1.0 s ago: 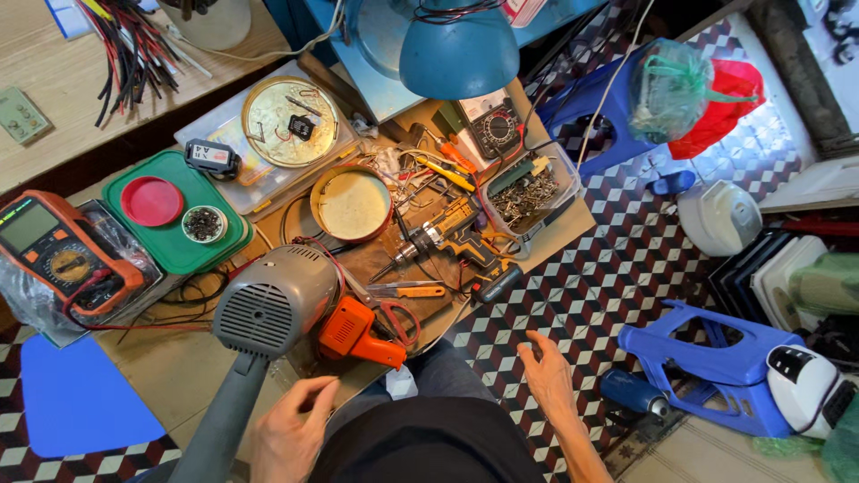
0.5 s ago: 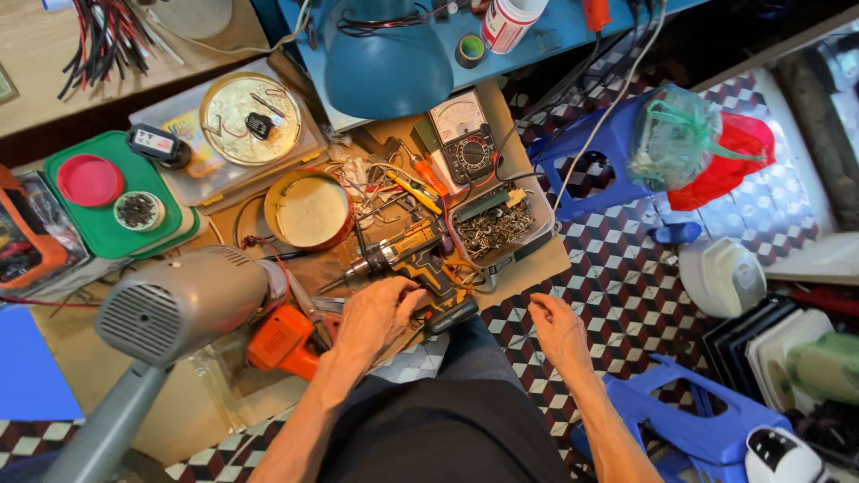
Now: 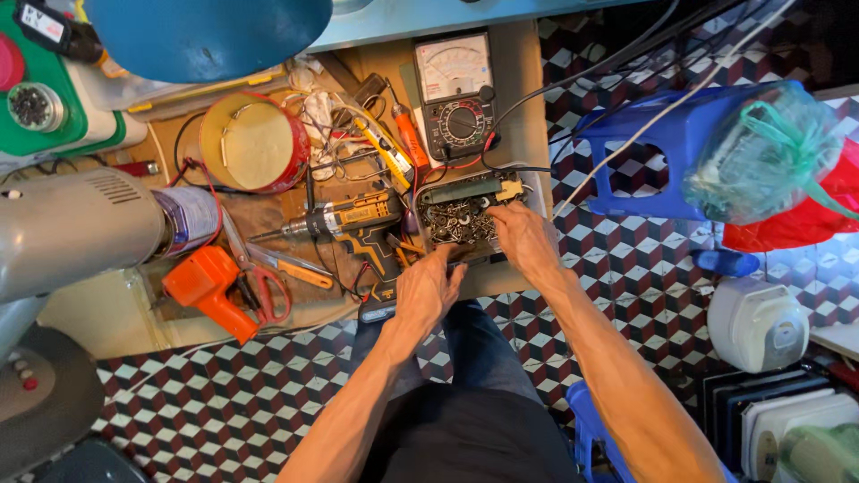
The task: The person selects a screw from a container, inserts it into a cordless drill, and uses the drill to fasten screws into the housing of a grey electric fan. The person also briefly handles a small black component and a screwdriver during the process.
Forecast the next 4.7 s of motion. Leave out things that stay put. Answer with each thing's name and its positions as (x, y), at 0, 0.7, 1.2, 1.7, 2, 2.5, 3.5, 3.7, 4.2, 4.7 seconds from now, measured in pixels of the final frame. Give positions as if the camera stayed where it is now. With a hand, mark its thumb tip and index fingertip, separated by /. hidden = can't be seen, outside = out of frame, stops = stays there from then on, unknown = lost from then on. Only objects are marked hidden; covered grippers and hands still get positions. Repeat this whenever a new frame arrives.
small metal screw: hidden hidden hidden hidden hidden hidden hidden hidden (470, 242) (448, 258)
left hand: (461, 266)/(452, 249) (459, 298)/(443, 258) (459, 303)/(444, 259) (455, 280)/(451, 254) (485, 238)/(485, 224) (452, 227)/(458, 212) (437, 268)/(434, 249) (445, 275)/(443, 259) (452, 248)/(466, 230) (441, 270)/(441, 254)
right hand: (495, 216)/(489, 207) (507, 216)/(509, 219) (494, 227)/(489, 215) (517, 210)/(516, 198) (523, 225)/(522, 217) (501, 234)/(509, 229) (504, 228)/(512, 228) (500, 219)/(505, 220) (485, 240)/(478, 253) (464, 254)/(457, 264)

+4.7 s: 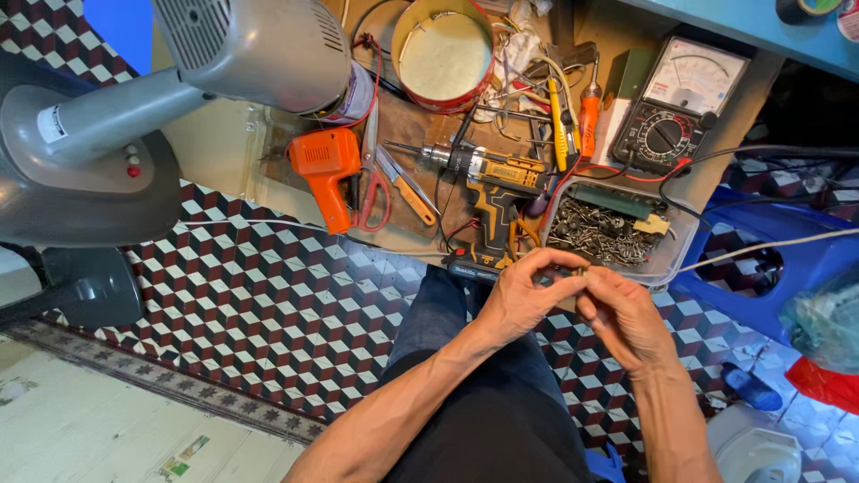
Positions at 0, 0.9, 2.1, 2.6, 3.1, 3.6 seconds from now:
small metal screw: (581, 271) (332, 211) (333, 194) (368, 186) (363, 202) (333, 183)
left hand: (580, 281)/(582, 265) (315, 219)/(338, 205) (309, 194)/(340, 187) (349, 183)/(379, 178) (356, 207)/(373, 205) (315, 184)/(347, 178)
right hand: (593, 275)/(578, 280) (413, 219)/(416, 207) (408, 202)/(411, 199) (414, 216)/(406, 211) (512, 249)/(518, 246) (482, 223)/(521, 211)

